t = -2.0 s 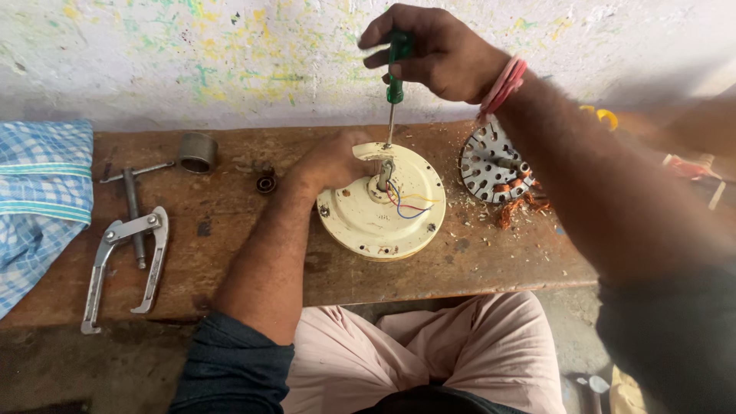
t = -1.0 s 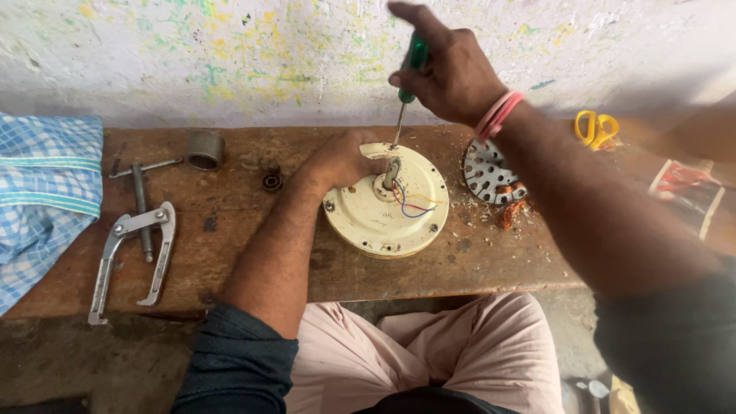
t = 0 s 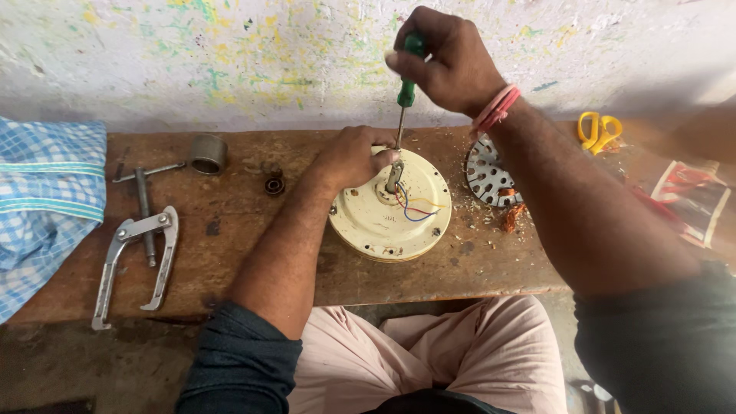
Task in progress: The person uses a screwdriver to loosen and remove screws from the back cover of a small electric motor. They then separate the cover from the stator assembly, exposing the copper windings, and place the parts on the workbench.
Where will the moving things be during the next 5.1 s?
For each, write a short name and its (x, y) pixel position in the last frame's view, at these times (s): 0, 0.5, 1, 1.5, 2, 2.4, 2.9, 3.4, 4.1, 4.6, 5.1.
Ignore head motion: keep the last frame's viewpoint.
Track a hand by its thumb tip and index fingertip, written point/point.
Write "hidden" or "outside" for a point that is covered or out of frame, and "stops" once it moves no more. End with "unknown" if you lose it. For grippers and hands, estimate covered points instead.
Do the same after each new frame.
green-handled screwdriver: (406, 97) (409, 96) (402, 110) (460, 140) (459, 217) (464, 222) (474, 224) (522, 182) (442, 99) (427, 105) (425, 100)
cream round fan motor: (390, 205) (393, 202) (386, 200) (397, 207) (399, 210) (397, 208) (400, 212) (391, 208) (404, 205) stops
left hand: (396, 158)/(392, 150) (396, 167)/(374, 139) (392, 166)/(375, 159) (396, 138)/(406, 131) (429, 123)/(439, 164) (446, 146)/(429, 140) (421, 145)/(438, 146) (361, 182)/(337, 195) (404, 167)/(403, 153) stops
right hand: (390, 57)/(402, 51) (406, 7)/(413, 49) outside/(402, 34) (433, 140)/(447, 135) (428, 239)/(438, 202) (433, 256)/(442, 188) (439, 256)/(443, 189) (490, 185)/(495, 170) (468, 9)/(454, 51) (439, 17)/(426, 72) (436, 15)/(417, 57)

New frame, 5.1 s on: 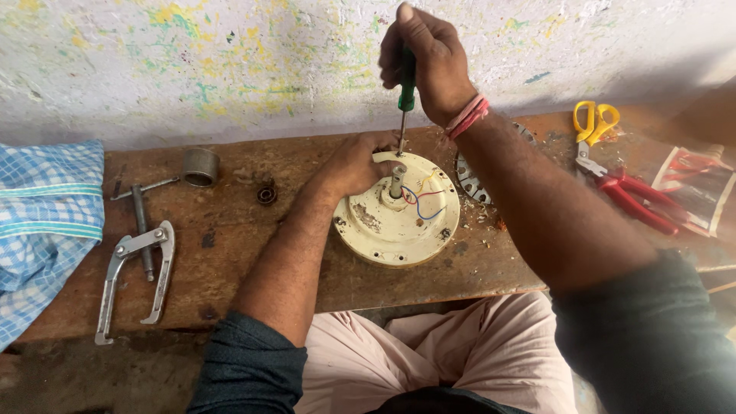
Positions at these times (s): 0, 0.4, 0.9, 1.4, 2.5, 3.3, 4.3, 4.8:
green-handled screwdriver: (406, 98) (405, 105) (411, 111) (411, 106) (514, 244) (523, 248) (518, 233) (520, 243)
cream round fan motor: (397, 208) (401, 210) (399, 210) (397, 208) (409, 216) (405, 213) (406, 206) (404, 206)
left hand: (399, 168)/(398, 149) (398, 182)/(383, 170) (407, 178)/(385, 167) (408, 177)/(375, 160) (415, 118)/(417, 97) (366, 151)/(343, 130) (389, 190)/(369, 166) (416, 216)/(347, 152)
right hand: (409, 11)/(395, 55) (409, 5)/(401, 62) (392, 21)/(414, 72) (418, 1)/(417, 69) (444, 263)/(461, 201) (452, 256)/(460, 200) (506, 234)/(505, 234) (466, 259)/(458, 239)

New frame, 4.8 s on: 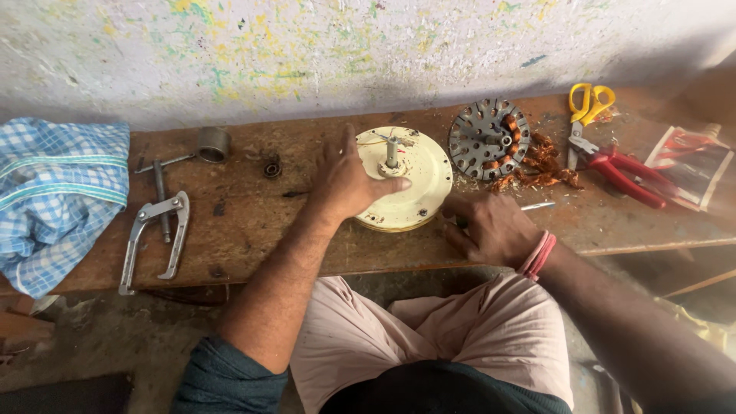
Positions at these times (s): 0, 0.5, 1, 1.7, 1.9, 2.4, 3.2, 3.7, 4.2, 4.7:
green-handled screwdriver: (501, 213) (519, 212) stops
cream round fan motor: (394, 178) (391, 177) (392, 178) (391, 176) (390, 177) (392, 175) (387, 177) (390, 174) (399, 179) (384, 193)
left hand: (405, 188)/(344, 129) (352, 158)/(347, 153) (355, 162)/(345, 154) (355, 162)/(343, 155) (354, 163)/(344, 158) (344, 161)/(343, 154) (341, 168)/(342, 147) (309, 139)/(312, 129) (433, 107)/(425, 123) (432, 129)/(430, 127)
right hand: (448, 226)/(442, 208) (400, 166)/(387, 134) (432, 135)/(452, 134) (369, 96)/(374, 116) (367, 95)/(384, 125) (382, 98)/(379, 119) (385, 78)/(379, 126) (440, 158)/(452, 150) (443, 195)/(451, 178) (420, 145)/(412, 149)

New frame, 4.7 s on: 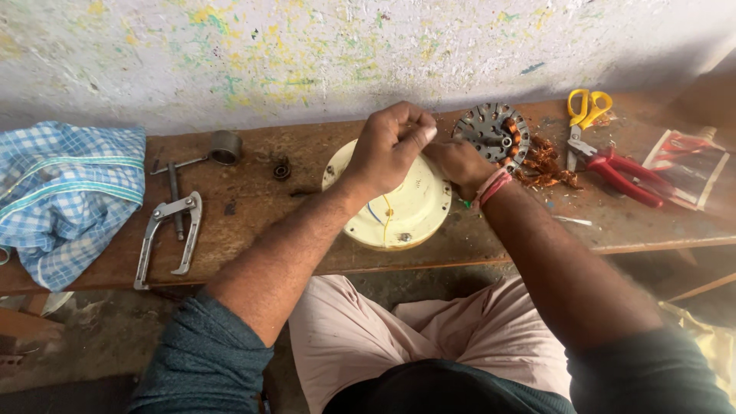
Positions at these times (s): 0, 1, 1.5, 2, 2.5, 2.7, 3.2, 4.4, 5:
green-handled screwdriver: (523, 213) (523, 213) (523, 213) (523, 213) (523, 213) (523, 213) (523, 213) (517, 213) (518, 135)
cream round fan motor: (388, 193) (379, 187) (378, 189) (383, 189) (366, 177) (364, 176) (367, 180) (398, 194) (392, 194)
left hand: (432, 131)/(429, 130) (414, 114)/(412, 119) (406, 120)/(406, 124) (409, 134)/(404, 129) (332, 115)/(337, 123) (322, 113)/(331, 118) (363, 154)/(354, 167) (409, 182)/(364, 151) (384, 162)/(381, 147)
right hand: (422, 148)/(415, 153) (426, 177)/(422, 163) (422, 225)/(414, 231) (427, 231)/(417, 219) (403, 244)/(399, 191) (391, 247)/(391, 186) (405, 234)/(402, 194) (498, 220)/(494, 197) (515, 121)/(536, 56)

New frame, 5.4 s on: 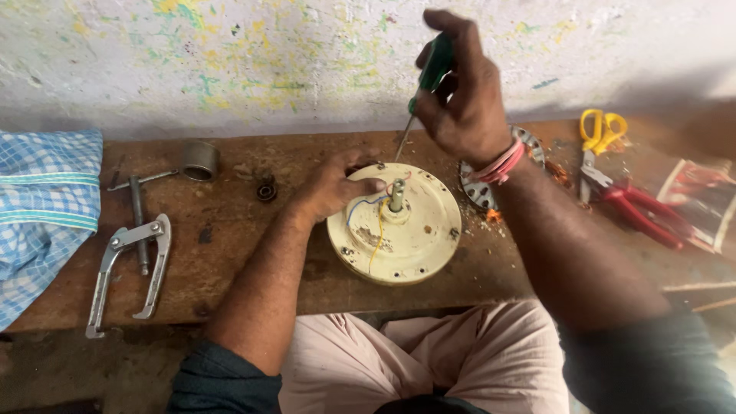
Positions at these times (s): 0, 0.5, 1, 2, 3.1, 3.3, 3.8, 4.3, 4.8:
green-handled screwdriver: (420, 99) (400, 103) (396, 102) (396, 109) (385, 117) (386, 113) stops
left hand: (385, 186)/(378, 155) (388, 189)/(386, 158) (387, 185)/(384, 162) (390, 193)/(381, 178) (391, 197)/(384, 165) (392, 198)/(383, 163) (393, 197)/(383, 166) (392, 198)/(383, 169) (393, 196)/(383, 163)
right hand: (428, 87)/(435, 21) (389, 86)/(415, 32) (374, 103)/(401, 42) (413, 21)/(398, 67) (414, 20)/(386, 59) (421, 30)/(394, 51) (415, 32)/(386, 50) (401, 31)/(387, 52) (420, 20)/(380, 51)

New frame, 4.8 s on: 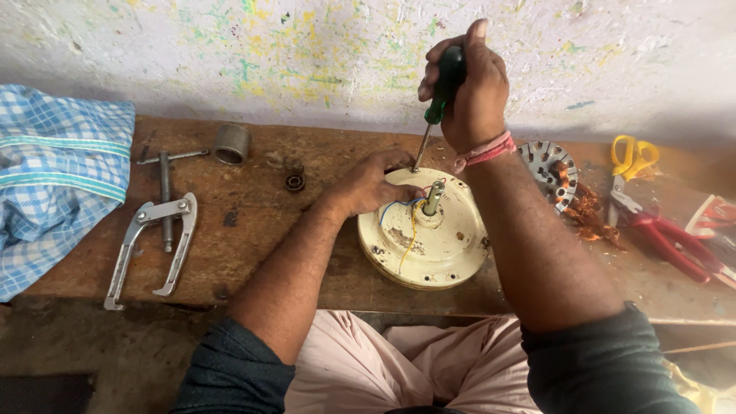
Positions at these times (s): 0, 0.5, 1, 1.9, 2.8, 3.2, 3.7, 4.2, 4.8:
green-handled screwdriver: (435, 112) (466, 114) (464, 178) (462, 180) (462, 179) (464, 177) (488, 156) (523, 141) (467, 124)
left hand: (426, 200)/(416, 166) (423, 186)/(417, 165) (415, 174)/(418, 168) (402, 176)/(384, 173) (389, 147)/(384, 146) (359, 177)/(366, 162) (395, 182)/(374, 176) (418, 188)/(419, 169) (419, 186)/(421, 159)
right hand: (486, 26)/(437, 53) (512, 33)/(463, 55) (452, 187)/(451, 183) (442, 186)/(446, 178) (442, 187)/(447, 178) (443, 183)/(448, 175) (467, 159)/(474, 153) (569, 72)/(542, 96) (512, 26)/(478, 78)

